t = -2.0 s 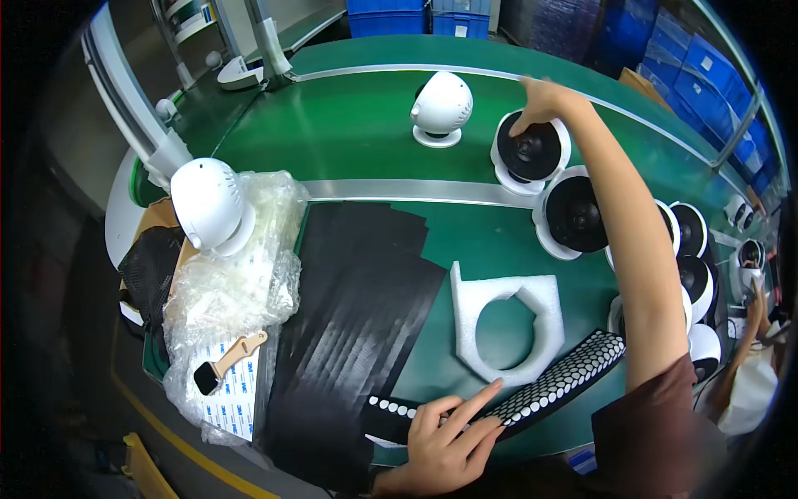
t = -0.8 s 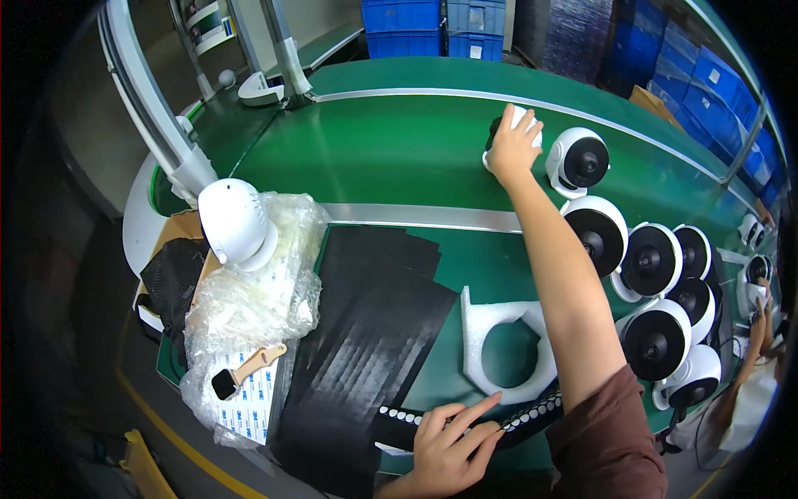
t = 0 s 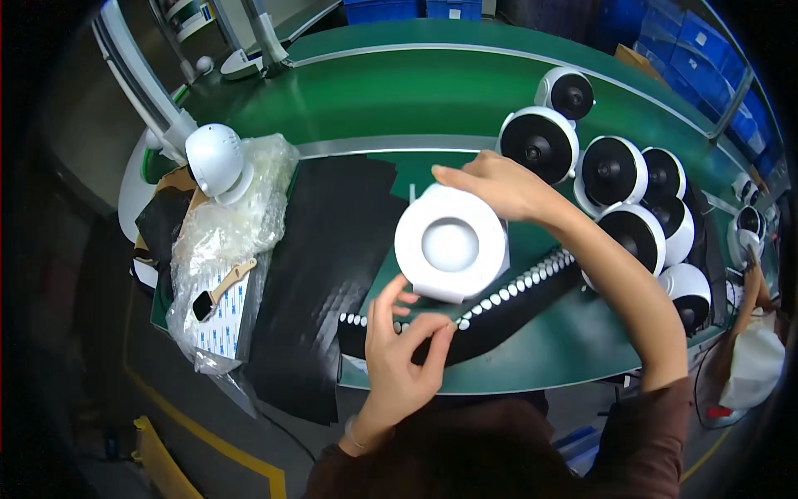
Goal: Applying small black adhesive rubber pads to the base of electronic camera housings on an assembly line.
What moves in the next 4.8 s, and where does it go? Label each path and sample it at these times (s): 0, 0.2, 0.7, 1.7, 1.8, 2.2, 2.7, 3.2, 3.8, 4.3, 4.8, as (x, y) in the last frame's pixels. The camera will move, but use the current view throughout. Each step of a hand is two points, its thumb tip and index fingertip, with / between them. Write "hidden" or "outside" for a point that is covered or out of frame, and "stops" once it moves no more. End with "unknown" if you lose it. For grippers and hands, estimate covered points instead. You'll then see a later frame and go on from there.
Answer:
black adhesive pad sheet: (461, 332) (461, 334) (456, 386) (457, 379) (458, 377) (459, 369) (463, 367) (441, 356) (442, 352) (434, 353) (454, 371)
left hand: (446, 331)/(445, 328) (450, 331)/(447, 324) (441, 380)/(443, 373) (447, 366)/(449, 368) (449, 363)/(450, 365) (451, 356)/(451, 359) (455, 356)/(456, 357) (461, 354)/(458, 338) (466, 351)/(465, 335) (456, 357)/(457, 343) (442, 370)/(455, 354)
right hand: (434, 174)/(466, 198) (451, 156)/(459, 162) (484, 377)/(482, 362) (479, 366)/(481, 357) (479, 363)/(482, 354) (482, 358)/(485, 347) (488, 357)/(490, 346) (453, 269)/(456, 260) (452, 274)/(457, 270) (470, 250)/(474, 216) (489, 369)/(487, 346)

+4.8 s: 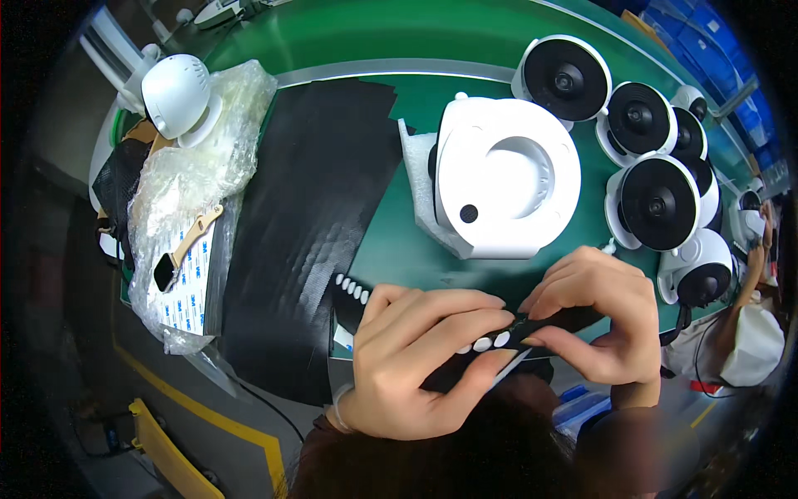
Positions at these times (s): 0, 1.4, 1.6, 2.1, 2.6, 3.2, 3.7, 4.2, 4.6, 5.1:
black adhesive pad sheet: (493, 343) (509, 327) (507, 326) (484, 300) (480, 298) (483, 301) (501, 340) (510, 340) (511, 338) (500, 300)
left hand: (475, 341)/(495, 321) (489, 313)/(493, 314) (484, 312)/(489, 309) (488, 318)/(487, 299) (477, 321)/(484, 301) (483, 315)/(479, 301) (476, 341)/(487, 324) (490, 329)/(497, 325) (489, 327)/(495, 321) (472, 312)/(483, 296)
right hand: (534, 338)/(538, 310) (530, 318)/(539, 301) (538, 321)/(548, 308) (575, 231)/(575, 222) (570, 228)/(571, 220) (566, 216)/(595, 182) (523, 338)/(526, 311) (539, 335)/(542, 320) (538, 332)/(540, 316) (617, 205)/(612, 197)

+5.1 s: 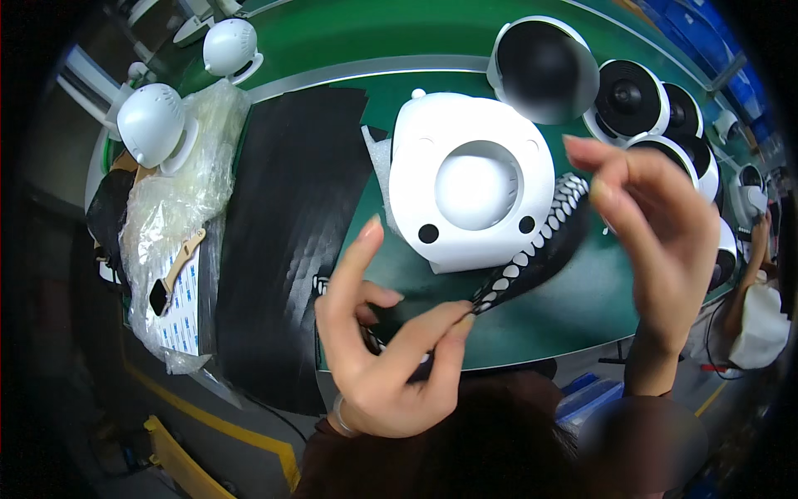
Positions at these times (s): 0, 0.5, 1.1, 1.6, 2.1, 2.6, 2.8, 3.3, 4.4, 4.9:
black adhesive pad sheet: (471, 312) (473, 310) (465, 312) (470, 344) (503, 344) (495, 336) (481, 323) (459, 296) (460, 296) (468, 318)
left hand: (444, 324)/(451, 310) (461, 321)/(461, 309) (456, 325)/(455, 312) (436, 349)/(441, 334) (484, 337)/(486, 334) (483, 324)/(484, 324) (457, 330)/(465, 315) (471, 311)/(476, 290) (464, 317)/(466, 297) (439, 335)/(444, 319)
right hand: (593, 202)/(587, 191) (555, 141)/(553, 142) (537, 150)/(552, 144) (548, 294)/(542, 231) (534, 335)/(530, 320) (530, 326)/(533, 312) (583, 263)/(582, 254) (467, 134)/(480, 132) (454, 174)/(449, 156) (438, 147)/(434, 132)

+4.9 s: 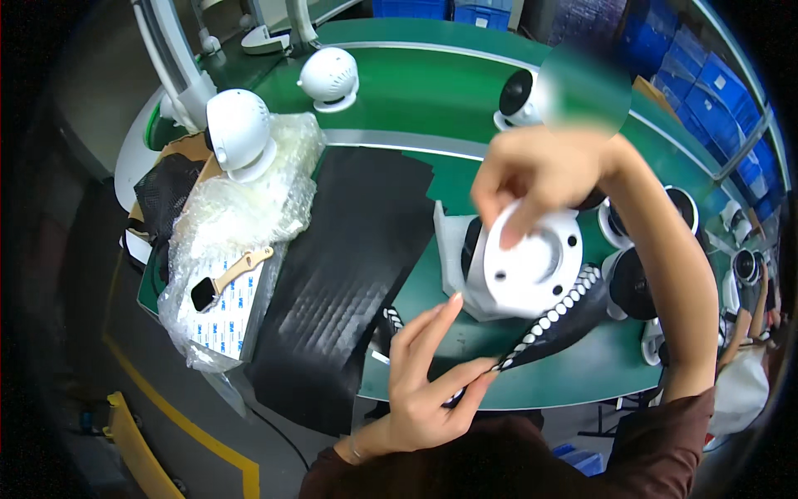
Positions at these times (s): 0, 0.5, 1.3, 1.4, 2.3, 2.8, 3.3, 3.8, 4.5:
white camera housing with black face: (524, 256) (443, 79) (549, 109) stops
white camera housing with black face: (329, 79) (329, 79) (329, 79) (329, 79) (428, 78) (502, 175) (539, 239) (533, 254) (537, 266)
black adhesive pad sheet: (501, 362) (479, 366) (497, 354) (494, 354) (488, 353) (517, 384) (505, 390) (499, 360) (520, 394)
white foam holder: (461, 259) (461, 259) (502, 239) (508, 243) stops
left hand: (476, 373)/(485, 360) (501, 382)/(498, 370) (509, 372)/(505, 360) (508, 372)/(504, 362) (509, 373)/(507, 362) (508, 395)/(502, 391) (513, 387)/(507, 382) (499, 351)/(499, 348) (512, 384)/(513, 381)
right hand: (508, 238)/(503, 225) (451, 113)/(448, 112) (476, 234)/(448, 215) (488, 150)/(484, 118) (414, 106)/(433, 47) (512, 120)/(485, 141) (553, 174)/(536, 197) (550, 194)/(546, 207) (546, 378)/(551, 367)

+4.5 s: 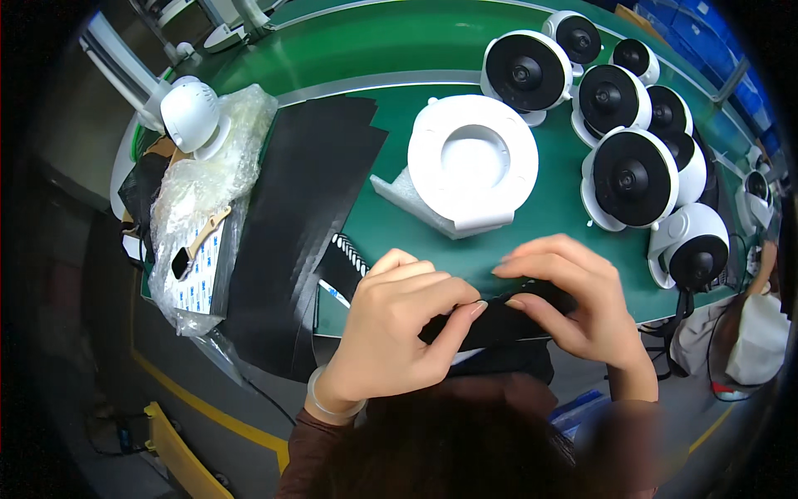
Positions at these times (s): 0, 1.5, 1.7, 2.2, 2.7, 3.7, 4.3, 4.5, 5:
black adhesive pad sheet: (480, 322) (460, 272) (456, 266) (451, 271) (468, 306) (474, 302) (457, 300) (455, 299) (447, 287)
left hand: (469, 310)/(467, 305) (475, 284)/(476, 271) (482, 281)/(483, 266) (483, 286)/(483, 267) (462, 320)/(471, 299) (470, 293)/(474, 288) (462, 289)/(465, 284) (461, 288)/(463, 283) (472, 289)/(473, 267)
right hand: (513, 300)/(515, 286) (540, 193)/(542, 189) (537, 192)/(542, 188) (535, 191)/(554, 185) (521, 298)/(523, 274) (510, 293)/(515, 278) (506, 283)/(508, 271) (506, 284)/(508, 272) (497, 202)/(497, 192)

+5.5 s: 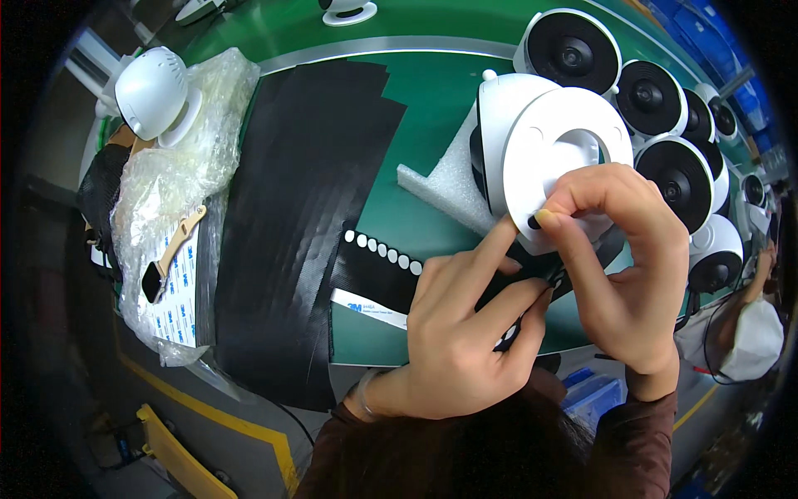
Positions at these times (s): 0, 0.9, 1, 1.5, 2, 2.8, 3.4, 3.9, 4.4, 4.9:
black adhesive pad sheet: (493, 299) (522, 338) (524, 335) (532, 329) (527, 300) (497, 284) (499, 293) (543, 335) (553, 329) (545, 327)
left hand: (525, 305)/(530, 283) (517, 328)/(535, 320) (529, 324)/(543, 316) (533, 317)/(540, 315) (517, 306)/(535, 292) (533, 293)/(531, 280) (527, 302)/(526, 290) (534, 334)/(553, 315) (543, 319)/(558, 310) (536, 314)/(556, 302)
right hand: (563, 225)/(565, 215) (572, 331)/(579, 310) (572, 329)/(582, 311) (579, 315)/(587, 307) (668, 261)/(670, 252) (545, 135)/(553, 123) (583, 98)/(564, 48) (595, 331)/(602, 307) (591, 316)/(603, 303) (589, 315)/(604, 300)

